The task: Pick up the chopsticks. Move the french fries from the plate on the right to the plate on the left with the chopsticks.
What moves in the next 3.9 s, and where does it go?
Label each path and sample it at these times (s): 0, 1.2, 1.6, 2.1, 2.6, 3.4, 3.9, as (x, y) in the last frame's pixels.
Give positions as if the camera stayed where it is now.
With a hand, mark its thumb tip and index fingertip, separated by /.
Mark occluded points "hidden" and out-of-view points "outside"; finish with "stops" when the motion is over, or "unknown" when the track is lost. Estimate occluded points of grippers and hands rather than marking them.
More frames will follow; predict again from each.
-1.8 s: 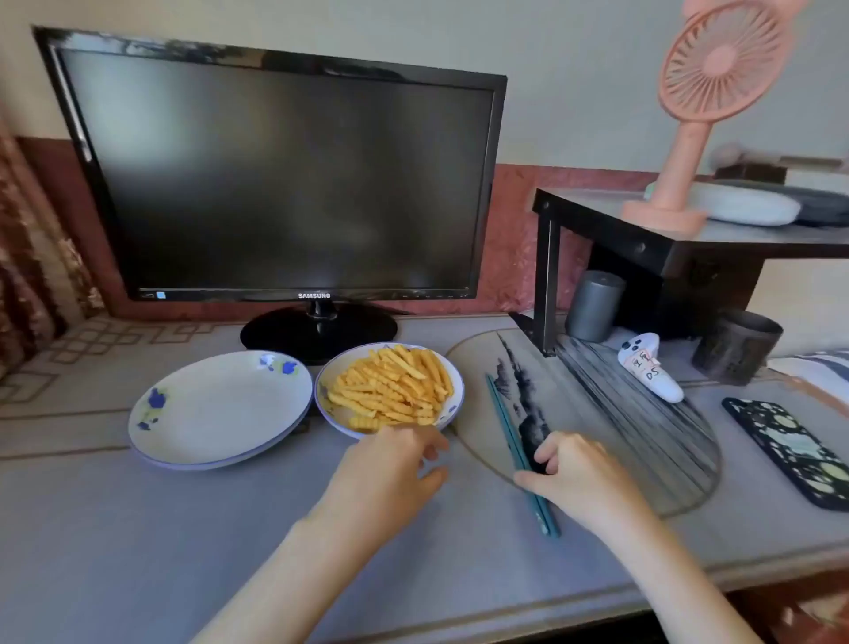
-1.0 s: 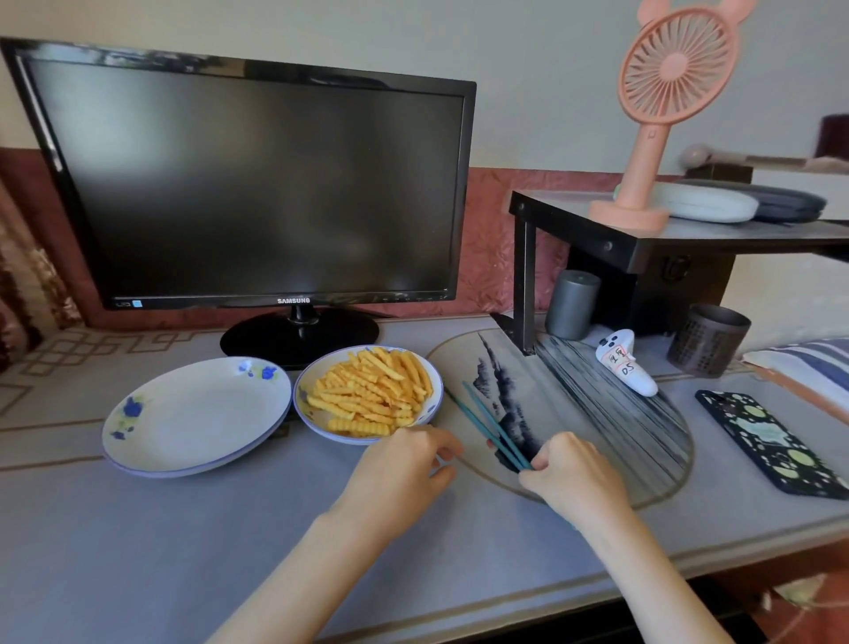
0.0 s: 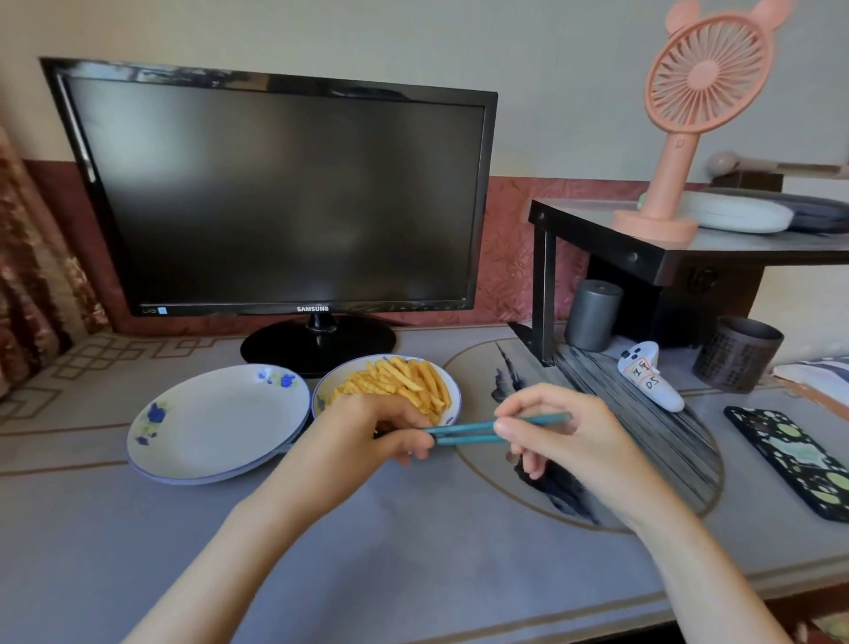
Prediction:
pair of teal chopsticks: (464, 433) (470, 438) (471, 433) (520, 367) (500, 364) (503, 365) (377, 365)
left hand: (428, 438)/(430, 446) (431, 460)/(434, 474) (409, 442)/(419, 440) (149, 437)/(158, 412) (131, 430)/(134, 419) stops
right hand: (493, 426)/(497, 420) (472, 380)/(468, 436) (502, 372)/(484, 426) (556, 323)/(529, 363) (520, 320)/(497, 362) (532, 324)/(503, 365) (414, 320)/(387, 363)

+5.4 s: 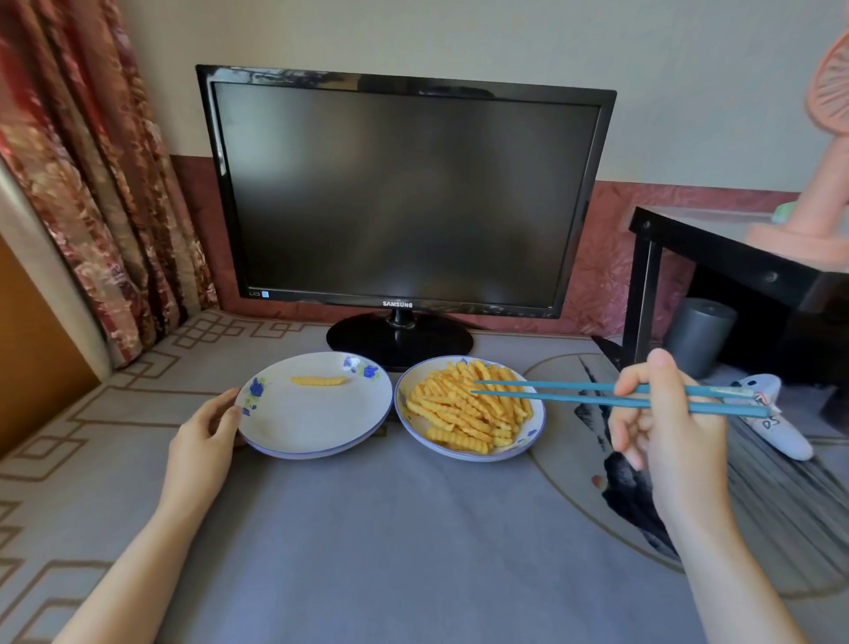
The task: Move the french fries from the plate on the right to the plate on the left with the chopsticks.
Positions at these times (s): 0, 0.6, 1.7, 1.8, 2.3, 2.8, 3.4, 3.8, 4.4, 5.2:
pair of teal chopsticks: (621, 396) (577, 382) (366, 373) (374, 370) (573, 372) (617, 404) (474, 368) (360, 369) (495, 364) (599, 403)
crinkle-cut french fry: hidden hidden hidden hidden hidden hidden (362, 370) (306, 380) stops
right hand: (657, 354)/(624, 393) (599, 336)/(573, 385) (385, 334)/(367, 373) (400, 333)/(380, 369) (608, 335)/(579, 372) (655, 363)/(621, 406) (514, 325)/(484, 368) (377, 332)/(359, 371) (527, 327)/(499, 364) (640, 362)/(607, 407)

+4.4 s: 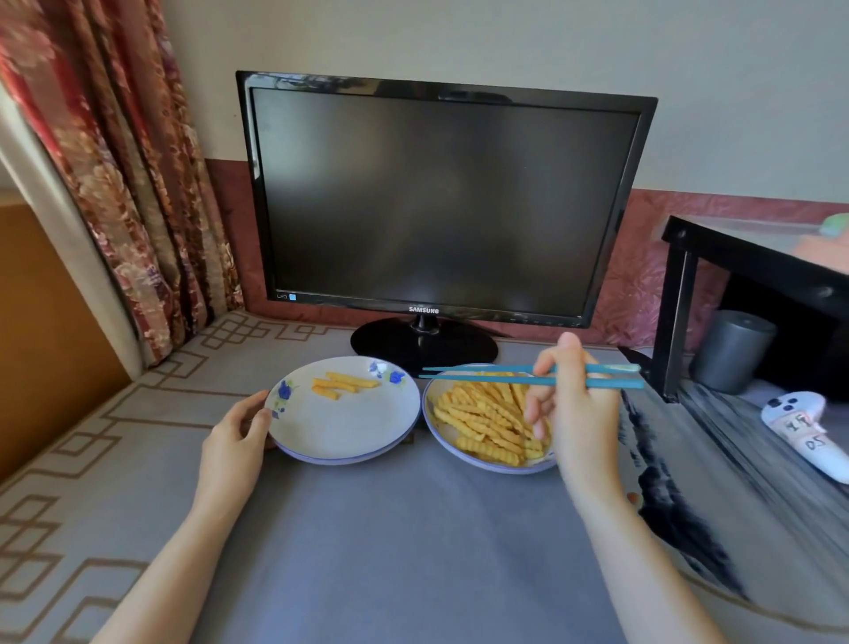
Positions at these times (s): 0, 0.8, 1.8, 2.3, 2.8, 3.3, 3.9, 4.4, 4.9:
pair of teal chopsticks: (533, 376) (644, 420) (628, 425) (562, 399) (372, 396) (522, 393) (617, 417) (470, 389) (369, 390)
curved crinkle-cut french fry: hidden hidden hidden (420, 378) (297, 410) (300, 417) stops
crinkle-cut french fry: hidden hidden hidden hidden hidden hidden hidden (360, 398) (314, 404)
right hand: (568, 338)/(538, 376) (689, 379)/(653, 424) (671, 384)/(638, 428) (612, 359)/(578, 400) (397, 356)/(372, 401) (553, 351)/(525, 395) (647, 376)/(623, 421) (509, 348)/(482, 393) (386, 354)/(370, 394)

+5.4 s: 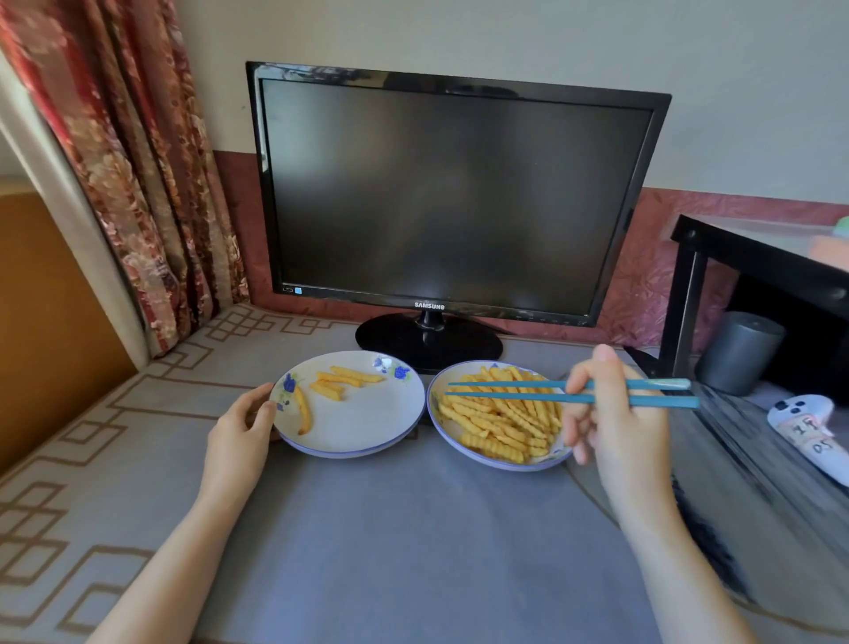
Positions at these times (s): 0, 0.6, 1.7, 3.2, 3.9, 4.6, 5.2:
pair of teal chopsticks: (572, 392) (588, 409) (591, 400) (543, 392) (590, 408) (406, 404) (446, 405)
long crinkle-cut french fry: hidden hidden (467, 402) (319, 402) stops
right hand: (601, 351)/(576, 394) (608, 365)/(586, 412) (634, 356)/(599, 405) (571, 349)/(548, 394) (620, 360)/(596, 413) (427, 369)/(406, 406) (473, 369)/(450, 412)

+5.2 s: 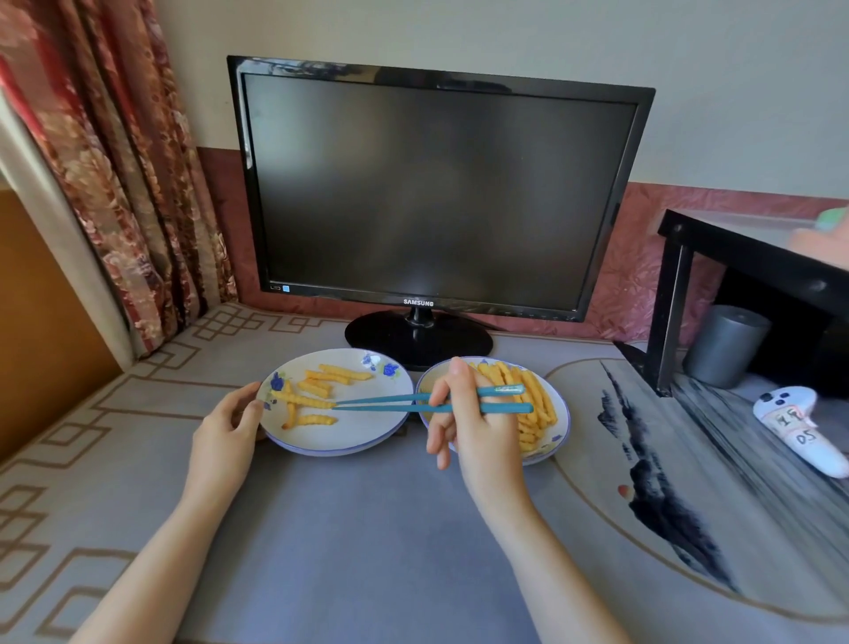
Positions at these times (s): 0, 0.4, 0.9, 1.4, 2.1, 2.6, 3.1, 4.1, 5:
pair of teal chopsticks: (431, 401) (575, 405) (525, 420) (580, 405) (421, 373) (393, 382) (379, 391) (646, 433) (503, 394)
long crinkle-cut french fry: hidden hidden hidden (464, 406) (341, 389) (330, 396) (337, 394) stops
crinkle-cut french fry: hidden hidden hidden hidden hidden hidden hidden (482, 446) (370, 391)
right hand: (458, 365)/(435, 408) (603, 362)/(576, 407) (527, 375)/(519, 427) (623, 362)/(586, 409) (452, 330)/(427, 375) (417, 343)/(398, 385) (392, 353)/(377, 395) (678, 386)/(655, 433) (544, 348)/(518, 398)

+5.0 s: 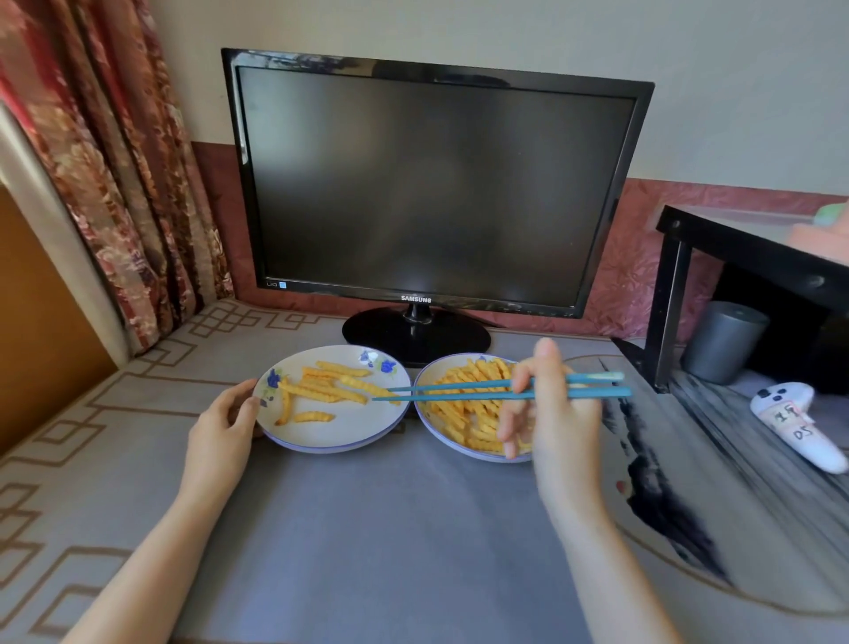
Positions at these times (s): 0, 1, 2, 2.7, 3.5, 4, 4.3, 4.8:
pair of teal chopsticks: (501, 390) (595, 404) (599, 417) (446, 413) (531, 411) (582, 404) (529, 391) (398, 409)
crinkle-cut french fry: (367, 388) (324, 406) stops
crinkle-cut french fry: hidden hidden hidden hidden hidden (464, 386) (408, 378) (301, 430)
right hand: (543, 345)/(517, 394) (628, 362)/(602, 406) (642, 374)/(611, 423) (476, 367)/(455, 416) (545, 372)/(529, 422) (626, 366)/(583, 410) (578, 351)/(540, 398) (419, 363)/(401, 411)

